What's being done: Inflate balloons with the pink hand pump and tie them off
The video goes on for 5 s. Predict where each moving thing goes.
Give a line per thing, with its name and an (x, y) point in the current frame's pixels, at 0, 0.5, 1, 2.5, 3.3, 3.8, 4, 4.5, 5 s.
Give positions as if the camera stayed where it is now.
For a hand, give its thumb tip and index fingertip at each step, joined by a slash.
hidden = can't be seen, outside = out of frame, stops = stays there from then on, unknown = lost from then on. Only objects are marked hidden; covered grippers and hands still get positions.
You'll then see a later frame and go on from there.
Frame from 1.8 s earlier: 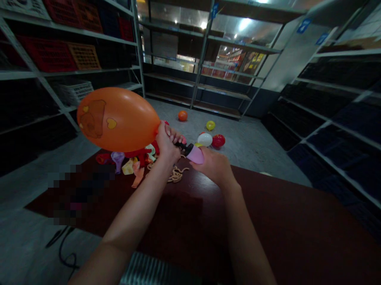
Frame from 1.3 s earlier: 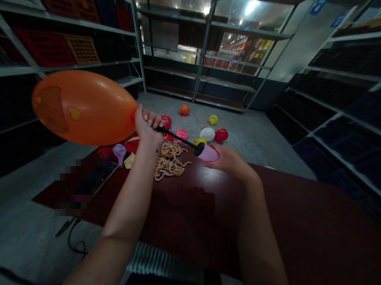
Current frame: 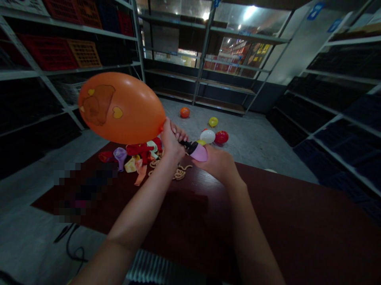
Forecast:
orange balloon with bear print: (121, 108) (89, 105) (70, 116) (54, 97) (116, 128) (127, 115) (100, 116) (73, 109) (75, 122)
pink hand pump: (199, 154) (211, 159) (217, 156) (211, 159) (208, 153) (198, 153) (200, 154) (210, 157) (208, 153)
left hand: (167, 112)/(172, 132) (144, 108)/(147, 124) (141, 103)/(148, 123) (139, 102)/(143, 124) (169, 118)/(177, 137) (170, 120)/(172, 133) (160, 113)/(162, 130) (136, 106)/(138, 123) (148, 107)/(157, 127)

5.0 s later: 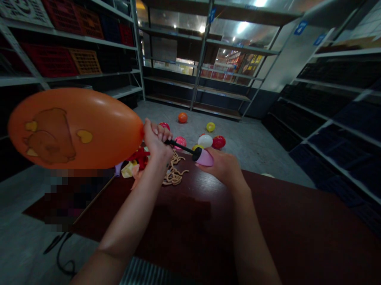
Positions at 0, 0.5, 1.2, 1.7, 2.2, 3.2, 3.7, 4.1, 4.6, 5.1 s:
orange balloon with bear print: (76, 128) (133, 131) (68, 115) (82, 140) (129, 126) (94, 123) (109, 132) (123, 129) (109, 124) (68, 125)
pink hand pump: (204, 158) (195, 158) (204, 161) (209, 158) (197, 160) (206, 163) (205, 159) (199, 159) (204, 163) (210, 160)
left hand: (146, 114)/(155, 133) (171, 129)/(171, 140) (136, 115)/(137, 129) (145, 115)/(155, 134) (173, 131)/(175, 143) (145, 119)/(147, 133) (163, 126)/(169, 139) (174, 126)/(176, 142) (161, 122)/(163, 135) (137, 113)/(144, 130)

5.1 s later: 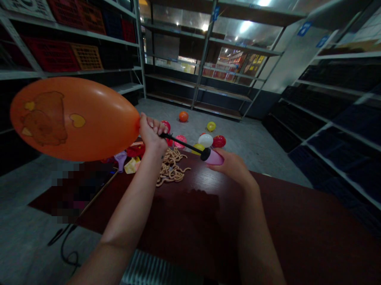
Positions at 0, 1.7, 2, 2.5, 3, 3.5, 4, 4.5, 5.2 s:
orange balloon with bear print: (75, 119) (71, 114) (86, 130) (124, 120) (87, 105) (72, 112) (120, 117) (92, 83) (68, 99)
pink hand pump: (213, 158) (211, 159) (208, 154) (202, 156) (205, 159) (211, 154) (204, 154) (201, 154) (210, 154)
left hand: (142, 109)/(149, 126) (144, 111)/(152, 127) (146, 112)/(159, 131) (175, 122)/(179, 139) (153, 111)/(157, 128) (139, 110)/(149, 128) (173, 117)/(178, 139) (167, 107)/(171, 132) (132, 101)/(144, 125)
right hand: (208, 163)/(209, 153) (207, 163)/(209, 154) (204, 158)/(207, 149) (196, 159)/(202, 153) (197, 165)/(200, 156) (206, 158)/(209, 149) (199, 158)/(203, 149) (192, 160)/(197, 148) (203, 157)/(207, 148)

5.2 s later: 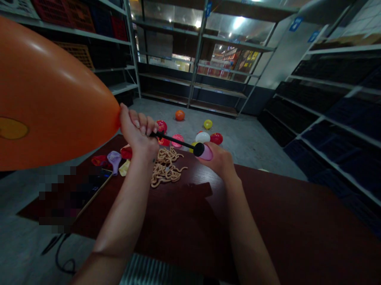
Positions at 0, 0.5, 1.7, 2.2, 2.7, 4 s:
orange balloon with bear print: (48, 101) (77, 127) (45, 99) (69, 117) (110, 106) (114, 128)
pink hand pump: (205, 152) (202, 152) (200, 154) (201, 153) (195, 154) (201, 157)
left hand: (120, 102)/(135, 126) (159, 117)/(174, 140) (121, 99)/(131, 125) (152, 111)/(165, 135) (166, 109)/(170, 134) (172, 126)/(179, 141)
right hand: (198, 156)/(202, 146) (196, 154)/(201, 146) (192, 160)/(195, 145) (193, 157)/(197, 144) (185, 160)/(191, 151) (198, 162)/(201, 152)

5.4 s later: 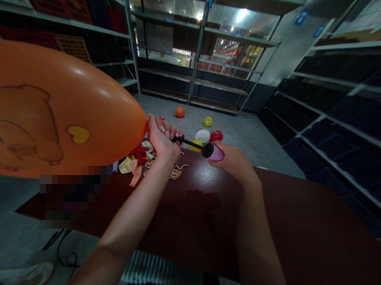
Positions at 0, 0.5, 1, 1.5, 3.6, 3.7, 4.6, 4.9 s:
orange balloon with bear print: (64, 111) (110, 99) (79, 102) (60, 86) (247, 131) (240, 132) (224, 129) (223, 131)
pink hand pump: (215, 153) (203, 154) (207, 159) (213, 159) (205, 207) stops
left hand: (149, 108)/(161, 131) (174, 111)/(178, 135) (155, 104)/(158, 128) (135, 96)/(147, 123) unknown
right hand: (209, 159)/(209, 149) (194, 161)/(197, 153) (197, 166)/(196, 155) unknown

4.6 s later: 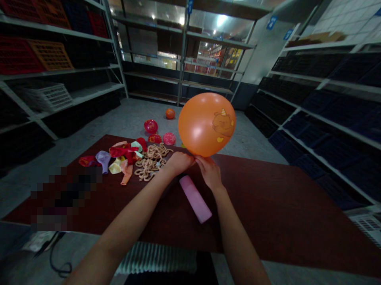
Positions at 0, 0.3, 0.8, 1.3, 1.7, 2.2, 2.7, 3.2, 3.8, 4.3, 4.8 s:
orange balloon with bear print: (207, 124) (205, 126) (196, 126) (214, 124) (202, 107) (198, 102) (198, 104) (192, 104) (187, 109) (193, 112) (195, 112)
beige string piece: hidden hidden hidden hidden hidden (165, 152) (175, 130) (190, 137) (198, 132) (199, 128) (203, 129)
left hand: (192, 160)/(189, 164) (195, 162)/(191, 164) (190, 164)/(184, 165) (159, 153)/(162, 150) (163, 151)/(164, 151) (167, 151)/(166, 151) (178, 112)/(180, 117) (188, 131)/(190, 131) (193, 138)/(198, 129) (189, 127)/(195, 126) (191, 126)/(191, 126)
right hand: (197, 160)/(193, 157) (198, 160)/(194, 160) (189, 163)/(185, 162) (197, 157)/(193, 156) (188, 144)/(186, 143) (188, 131)/(185, 132) (188, 131)/(185, 132) (180, 138)/(179, 141) (188, 137)/(187, 136) (194, 127)/(185, 129) (212, 121)/(193, 124)

